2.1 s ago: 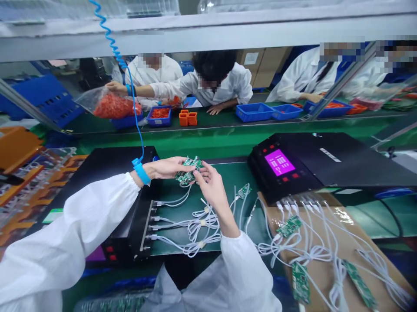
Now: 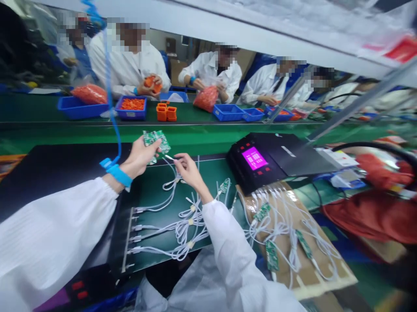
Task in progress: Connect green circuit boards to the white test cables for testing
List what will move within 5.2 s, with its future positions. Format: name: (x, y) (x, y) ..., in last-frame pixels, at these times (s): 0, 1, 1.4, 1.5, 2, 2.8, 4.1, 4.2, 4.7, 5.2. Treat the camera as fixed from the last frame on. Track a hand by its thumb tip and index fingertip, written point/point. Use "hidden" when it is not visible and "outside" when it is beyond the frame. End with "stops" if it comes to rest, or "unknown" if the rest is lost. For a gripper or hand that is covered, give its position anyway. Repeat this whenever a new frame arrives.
right hand: (175, 161)/(174, 158) (175, 152)/(171, 152) (175, 152)/(172, 152) (175, 153)/(172, 152) (175, 152)/(172, 151) (175, 155)/(172, 156) (145, 211)/(147, 212) stops

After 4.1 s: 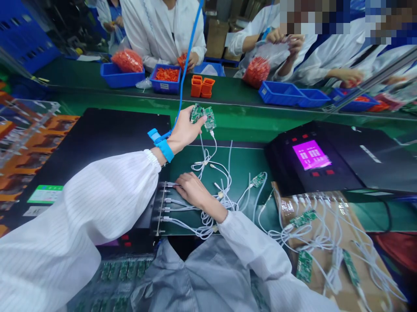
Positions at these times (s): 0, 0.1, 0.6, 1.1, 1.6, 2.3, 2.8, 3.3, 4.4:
bunch of green circuit boards: (203, 116) (203, 116) (202, 116) (203, 116) (202, 117) (206, 126) (209, 126) stops
left hand: (208, 117)/(203, 115) (207, 117)/(203, 115) (206, 117)/(203, 117) (207, 117)/(202, 118) (204, 117)/(201, 120) (206, 128)/(208, 127) (205, 131)/(210, 127) (208, 130)/(210, 130) (212, 129)/(208, 132)
right hand: (174, 186)/(175, 188) (173, 187)/(175, 188) (173, 186)/(174, 187) (173, 186)/(174, 188) (199, 146)/(197, 139) (204, 142)/(201, 140) (213, 136)/(208, 133) (216, 134)/(211, 133) (218, 132)/(214, 131)

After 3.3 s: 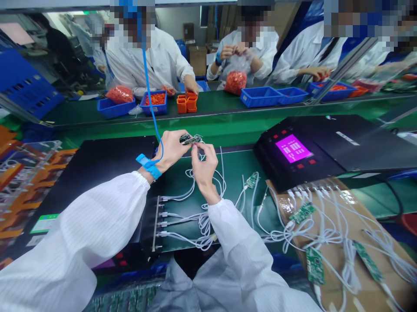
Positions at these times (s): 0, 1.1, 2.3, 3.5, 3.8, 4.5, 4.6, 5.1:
bunch of green circuit boards: (192, 140) (190, 139) (176, 148) (188, 158) (186, 153) (189, 148) stops
white test cable: hidden hidden (204, 212) (215, 201) stops
left hand: (190, 143)/(192, 143) (192, 142)/(189, 145) (192, 143)/(183, 147) (194, 165)/(187, 163) (195, 155)/(190, 154) (202, 144)/(196, 143) stops
right hand: (196, 146)/(192, 145) (197, 143)/(195, 143) (177, 167)/(176, 163) (205, 161)/(202, 158) (201, 165)/(198, 165) (199, 168)/(195, 167) (199, 166)/(195, 167) (197, 164)/(194, 168)

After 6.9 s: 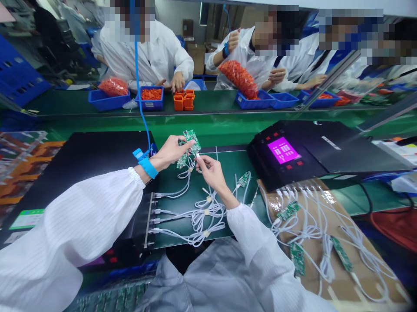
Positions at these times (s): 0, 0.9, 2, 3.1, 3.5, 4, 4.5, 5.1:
bunch of green circuit boards: (188, 146) (190, 144) (196, 145) (195, 145) (196, 147) (196, 148) (196, 148) (176, 145)
thin translucent strip: (217, 153) (209, 144) (204, 145) (201, 143) (201, 144) (201, 144) (199, 145) hidden
left hand: (198, 141)/(190, 150) (195, 143)/(191, 149) (197, 147)/(197, 147) (198, 147)/(199, 148) (198, 148)/(196, 152) (197, 150)/(195, 154) (195, 150)/(194, 155) (183, 122)/(181, 128)
right hand: (195, 157)/(193, 161) (212, 153)/(212, 151) (203, 147)/(201, 146) (203, 147)/(202, 147) (204, 146)/(201, 146) (204, 147)/(201, 147) (202, 148)/(198, 149) (216, 133)/(217, 134)

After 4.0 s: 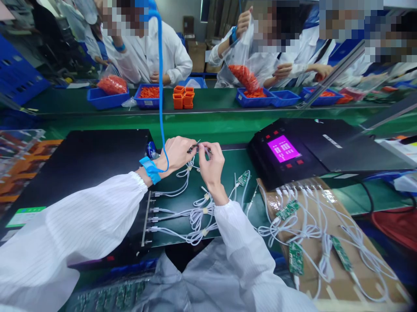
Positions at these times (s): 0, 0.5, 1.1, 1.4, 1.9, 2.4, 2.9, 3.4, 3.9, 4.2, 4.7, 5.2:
bunch of green circuit boards: (194, 146) (194, 147) (174, 143) (171, 145) (178, 155) (193, 166) (195, 165) (191, 162) (192, 168) (192, 169) stops
left hand: (195, 148)/(194, 152) (193, 149)/(193, 154) (181, 120)/(179, 126) (181, 116)/(172, 130) (185, 127)/(178, 138) (202, 152)/(205, 152) (201, 169)/(198, 166) (190, 165)/(191, 156) (191, 175)/(191, 165) (191, 176)/(191, 166) (191, 178)/(193, 169) (192, 179)/(195, 169)
right hand: (203, 145)/(199, 146) (200, 146)/(197, 148) (215, 131)/(216, 133) (182, 144)/(182, 144) (189, 146)/(183, 158) (195, 174)/(195, 172) (207, 171)/(210, 173) (206, 180)/(207, 181) (211, 176)/(211, 174) (210, 175)/(209, 176) (211, 177)/(210, 180) (213, 177)/(212, 180)

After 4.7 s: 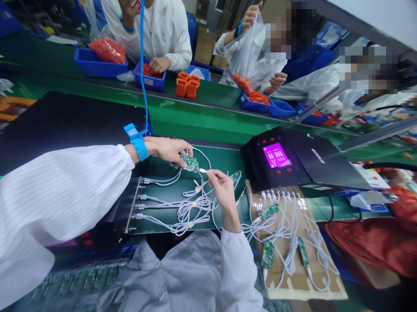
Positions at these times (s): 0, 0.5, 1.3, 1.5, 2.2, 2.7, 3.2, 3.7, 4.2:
left hand: (187, 169)/(190, 160) (188, 169)/(192, 160) (190, 169)/(192, 159) (190, 168)/(192, 160) (187, 169)/(190, 160) (184, 171)/(189, 162) (192, 164)/(178, 164) stops
right hand: (208, 171)/(205, 174) (210, 171)/(207, 174) (210, 171)/(207, 173) (209, 171)/(206, 174) (206, 171)/(203, 173) (202, 174)/(200, 176) (209, 172)/(206, 174) (207, 172)/(204, 174) (226, 171)/(225, 173)

